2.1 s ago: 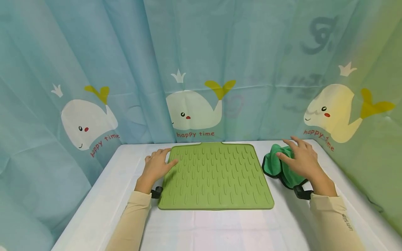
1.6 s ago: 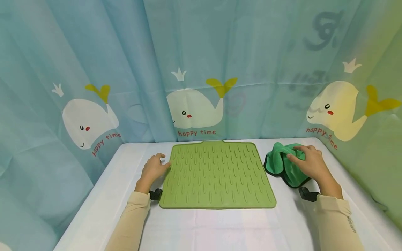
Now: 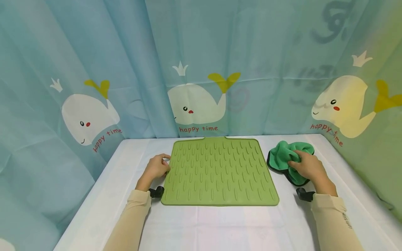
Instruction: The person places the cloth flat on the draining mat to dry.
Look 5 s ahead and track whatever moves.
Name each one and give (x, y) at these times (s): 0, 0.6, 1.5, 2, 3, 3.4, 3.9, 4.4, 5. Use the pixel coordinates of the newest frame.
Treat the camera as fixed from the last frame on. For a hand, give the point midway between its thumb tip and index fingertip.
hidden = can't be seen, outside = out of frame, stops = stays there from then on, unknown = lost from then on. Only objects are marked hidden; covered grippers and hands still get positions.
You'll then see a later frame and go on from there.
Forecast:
green cloth with black trim: (290, 160) (290, 158) (281, 152) (270, 149) (239, 151) (225, 148) (216, 146) (216, 157) (216, 157)
right hand: (292, 158) (298, 151) (293, 141) (283, 137) (252, 140) (237, 137) (226, 136) (220, 150) (219, 153)

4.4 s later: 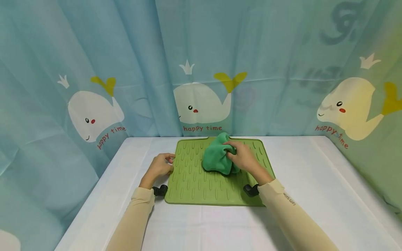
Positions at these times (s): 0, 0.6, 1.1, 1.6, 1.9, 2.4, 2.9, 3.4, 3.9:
left hand: (173, 162) (173, 162) (179, 157) (207, 166) (210, 167) (205, 167) (195, 158) (201, 169) (204, 168)
right hand: (224, 149) (223, 153) (236, 157) (239, 167) (236, 166) (236, 164) (250, 153) (250, 159) (247, 161)

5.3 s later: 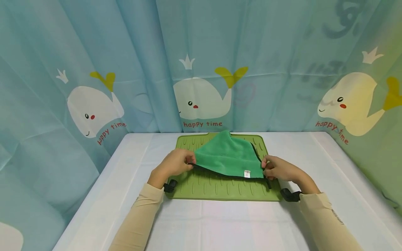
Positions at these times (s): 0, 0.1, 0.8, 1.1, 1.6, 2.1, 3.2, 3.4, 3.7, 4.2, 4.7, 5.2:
green cloth with black trim: (229, 157) (229, 157) (226, 159) (226, 159) (226, 161) (226, 163) (226, 166) stops
left hand: (193, 167) (193, 167) (189, 173) (188, 172) (187, 178) (186, 182) (190, 165) (193, 163) (196, 167) (193, 165) (196, 170) (201, 170)
right hand: (263, 172) (264, 173) (264, 178) (264, 179) (266, 186) (268, 191) (266, 171) (264, 166) (260, 166) (266, 166) (265, 176) (263, 169)

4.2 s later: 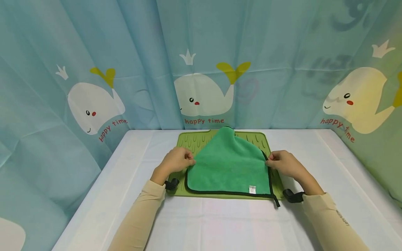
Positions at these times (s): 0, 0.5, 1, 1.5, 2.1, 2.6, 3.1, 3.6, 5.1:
left hand: (193, 163) (197, 168) (202, 168) (196, 160) (195, 164) (193, 168) (195, 162) (189, 166) (194, 165)
right hand: (268, 165) (268, 175) (265, 168) (270, 165) (269, 174) (266, 168) (269, 166) (274, 173) (269, 165)

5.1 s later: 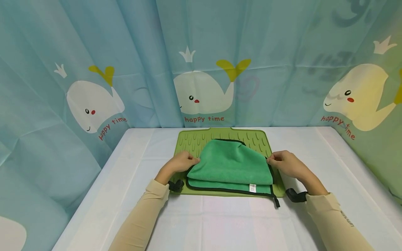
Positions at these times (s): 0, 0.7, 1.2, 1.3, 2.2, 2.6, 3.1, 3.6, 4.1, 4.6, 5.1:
left hand: (194, 163) (188, 163) (194, 157) (193, 156) (194, 155) (192, 153) (188, 146) (188, 141) (189, 139) (191, 140) (193, 133)
right hand: (269, 164) (272, 170) (266, 164) (267, 163) (268, 162) (267, 159) (261, 145) (259, 138) (258, 137) stops

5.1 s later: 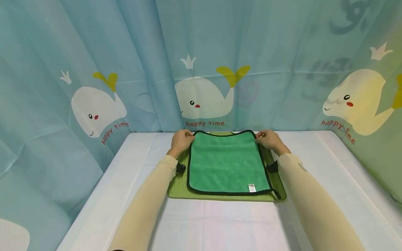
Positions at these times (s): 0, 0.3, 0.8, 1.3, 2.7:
left hand: (194, 137) (193, 134) (193, 142) (189, 161) (185, 176)
right hand: (256, 140) (257, 138) (257, 146) (264, 163) (270, 182)

